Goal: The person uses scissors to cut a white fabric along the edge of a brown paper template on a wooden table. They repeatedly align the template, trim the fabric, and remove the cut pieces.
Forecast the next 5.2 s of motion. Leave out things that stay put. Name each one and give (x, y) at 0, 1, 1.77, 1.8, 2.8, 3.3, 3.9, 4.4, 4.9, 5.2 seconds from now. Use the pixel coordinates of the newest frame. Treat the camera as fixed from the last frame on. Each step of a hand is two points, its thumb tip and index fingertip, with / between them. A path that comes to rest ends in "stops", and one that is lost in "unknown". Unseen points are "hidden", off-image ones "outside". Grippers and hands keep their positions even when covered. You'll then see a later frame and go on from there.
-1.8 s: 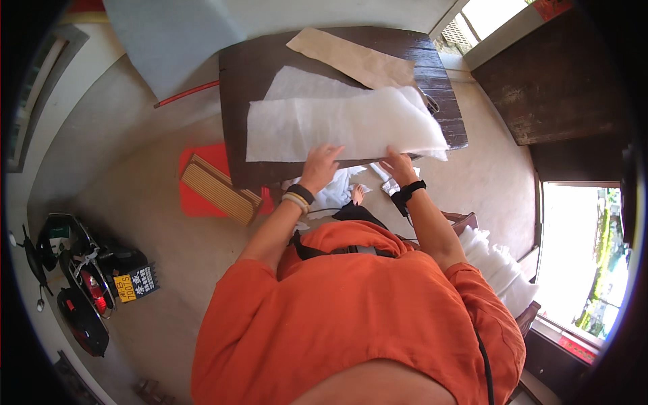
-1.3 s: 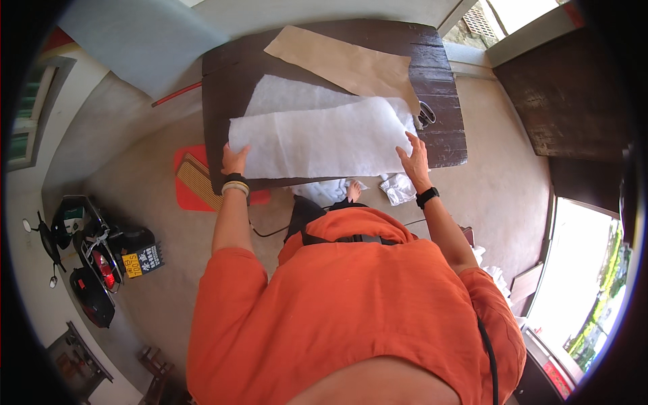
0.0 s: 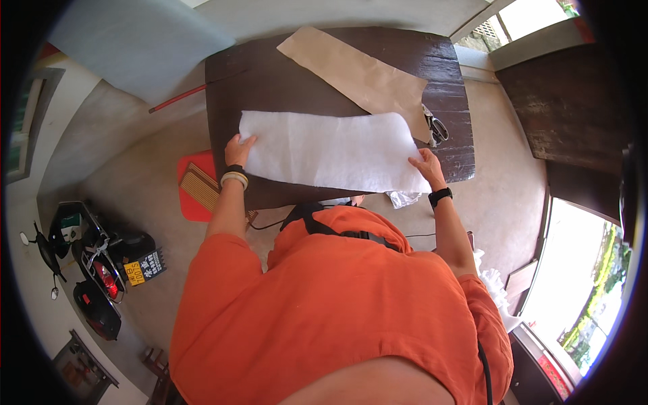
white fabric sheet: (330, 151) (308, 191) (308, 191) (308, 191) (308, 191) (308, 191) (308, 191) (342, 183) (322, 157) (322, 157)
brown paper template: (359, 77) (378, 103) (331, 148) (331, 148) (338, 152) (337, 142) (334, 144) (317, 121) stops
left hand: (256, 136)/(240, 134) (333, 95)/(346, 95) (280, 156)/(282, 155) (279, 157)/(281, 156) (271, 158)/(272, 161) (271, 146)/(268, 152) (271, 147)/(269, 153) (285, 169)/(287, 172) (286, 155)/(287, 158) (363, 167)/(360, 174)
right hand: (410, 158)/(415, 154) (456, 143)/(445, 142) (426, 172)/(423, 176) (425, 172)/(422, 176) (421, 182)/(416, 185) (426, 173)/(422, 177) (424, 180)/(421, 182) (417, 175)/(413, 172) (443, 147)/(442, 140) (431, 137)/(434, 123)

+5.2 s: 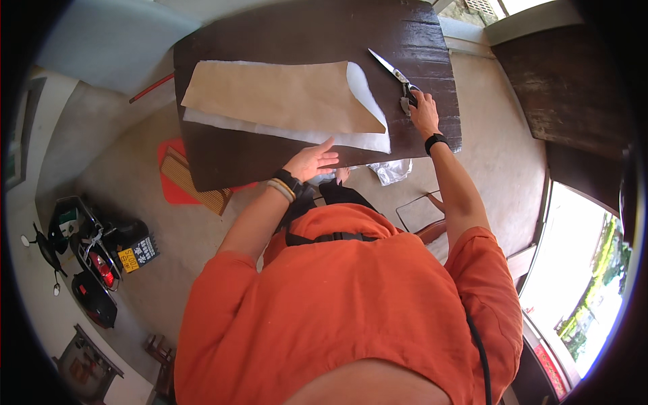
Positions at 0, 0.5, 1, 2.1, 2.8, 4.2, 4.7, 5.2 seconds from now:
white fabric sheet: (292, 133) (292, 133) (276, 132) (270, 135) (274, 138) hidden (250, 128) (247, 126)
brown paper template: (281, 95) (282, 96) (273, 97) (269, 99) (270, 101) hidden (257, 93) (256, 93)
large scissors: (403, 84) (402, 101) (400, 153) (369, 174) (364, 169) (349, 164) (338, 139) (338, 126)
left hand: (329, 139)/(332, 148) (369, 130)/(367, 138) (339, 139)/(339, 141) (337, 143)/(336, 147) (332, 151)/(333, 153) unknown
right hand: (410, 107)/(414, 92) (404, 130)/(412, 105) (392, 173)/(398, 160) (366, 187)/(370, 176) (357, 177)/(362, 165) (338, 167)/(349, 151) (327, 152)/(341, 139) (330, 139)/(342, 132)

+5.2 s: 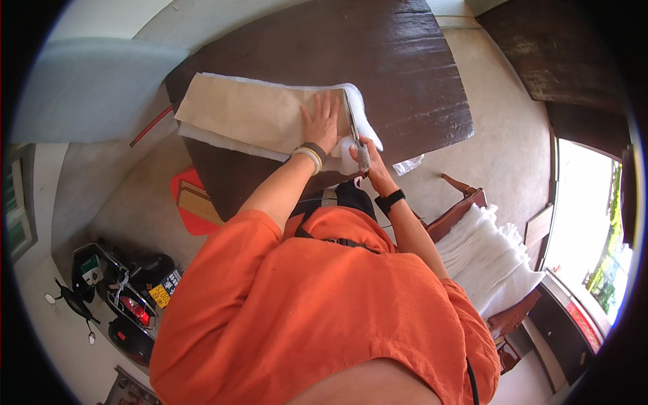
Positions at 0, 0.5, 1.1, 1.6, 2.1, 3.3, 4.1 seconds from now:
white fabric sheet: (263, 151) (264, 151) (276, 156) (276, 156) (276, 156) (276, 156) (305, 162)
brown paper template: (265, 115) (264, 114) (280, 119) stops
large scissors: (356, 136) (354, 124) (394, 118) (413, 94) (413, 94) (411, 97) (417, 113)
small white fabric scrap: hidden (362, 115) (362, 115) (362, 115) (418, 115) hidden hidden
left hand: (341, 136)/(336, 98) (341, 136)/(337, 98) (345, 140)/(336, 98) (344, 139)/(338, 97) (342, 139)/(337, 97) (349, 178)/(339, 177) (360, 157)/(362, 154)
right hand: (350, 150)/(358, 138) (349, 137)/(356, 123) (387, 138)/(397, 115) (387, 117)/(388, 100) (420, 117)/(423, 116) (408, 108)/(412, 96) (414, 126)/(415, 105)

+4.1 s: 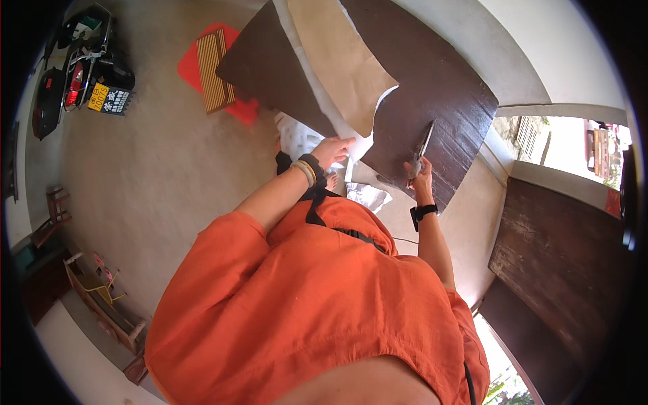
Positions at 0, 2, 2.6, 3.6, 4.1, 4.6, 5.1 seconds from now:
large scissors: (420, 154) (367, 167) (361, 170) (355, 174) (353, 172) (347, 163) (345, 161)
left hand: (352, 137)/(353, 141) (355, 150)/(359, 150) (353, 160)/(354, 162) (336, 142)/(337, 143) (339, 146)/(340, 147) (340, 153)/(341, 154) (328, 125)/(330, 128)
right hand: (405, 166)/(418, 158) (379, 188)/(377, 171) (370, 181)/(366, 170) (366, 185)/(362, 176) (360, 188)/(361, 177) (351, 174)/(353, 164) (355, 178)/(355, 166)

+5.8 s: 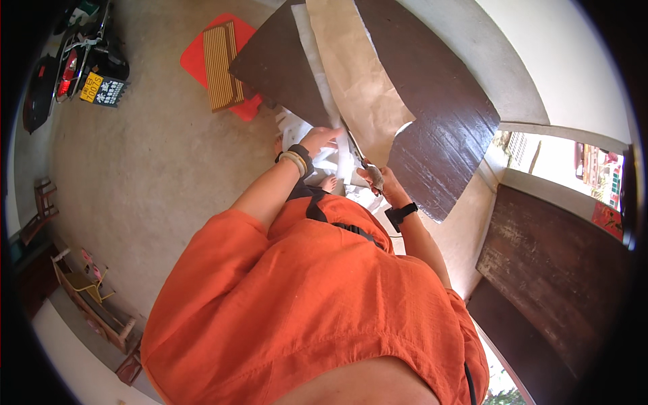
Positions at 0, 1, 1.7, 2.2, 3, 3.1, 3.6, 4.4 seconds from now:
white fabric sheet: (325, 95) (319, 93) (315, 91) (311, 86) stops
large scissors: (363, 162) (355, 154) (350, 144) (348, 145) (345, 139) (341, 130) (338, 124) (338, 125)
left hand: (341, 130)/(338, 134) (340, 137)/(338, 140) (335, 127)/(333, 129) (321, 106)/(318, 111) (320, 102)/(318, 107) (321, 105)/(318, 110) (321, 106)/(319, 111) (318, 112)/(316, 115)
right hand: (363, 171)/(360, 166) (351, 168)/(355, 157) (343, 151)/(348, 144) (348, 157)/(349, 146) (345, 154)/(346, 144) (339, 139)/(340, 136) (335, 137)/(339, 132) (337, 135)/(339, 130)

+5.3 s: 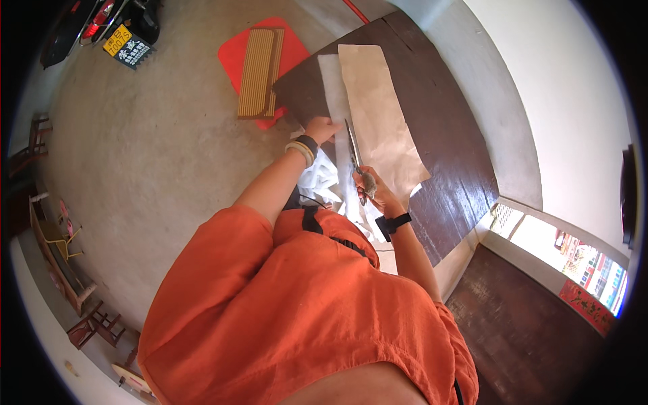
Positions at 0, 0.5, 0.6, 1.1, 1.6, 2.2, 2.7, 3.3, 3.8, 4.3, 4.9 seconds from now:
white fabric sheet: (341, 137) (339, 136) (339, 140) (339, 143) (336, 141) (336, 142) (335, 142) (336, 148) (327, 143) (327, 143) (330, 150)
large scissors: (357, 164) (357, 160) (353, 151) (353, 149) (345, 134) (345, 138) (344, 138) (341, 121) (337, 131) (336, 126) (333, 116)
left hand: (342, 125)/(338, 128) (338, 128)/(333, 134) (338, 131)/(331, 136) (338, 124)/(333, 131) (332, 120)/(326, 123) (330, 117)/(326, 120) (328, 117)/(324, 122) (330, 118)/(326, 123) (315, 88)/(316, 88) (317, 96)/(319, 96) (317, 98)/(314, 102)
right hand: (357, 178)/(356, 170) (354, 181)/(355, 166) (351, 167)/(352, 157) (349, 161)/(354, 153) (342, 147)/(345, 138) (343, 153)/(345, 142) (342, 155)/(344, 143) (333, 129)/(341, 126) (338, 148)/(339, 136) (335, 137)/(335, 132) (329, 127)/(334, 119)

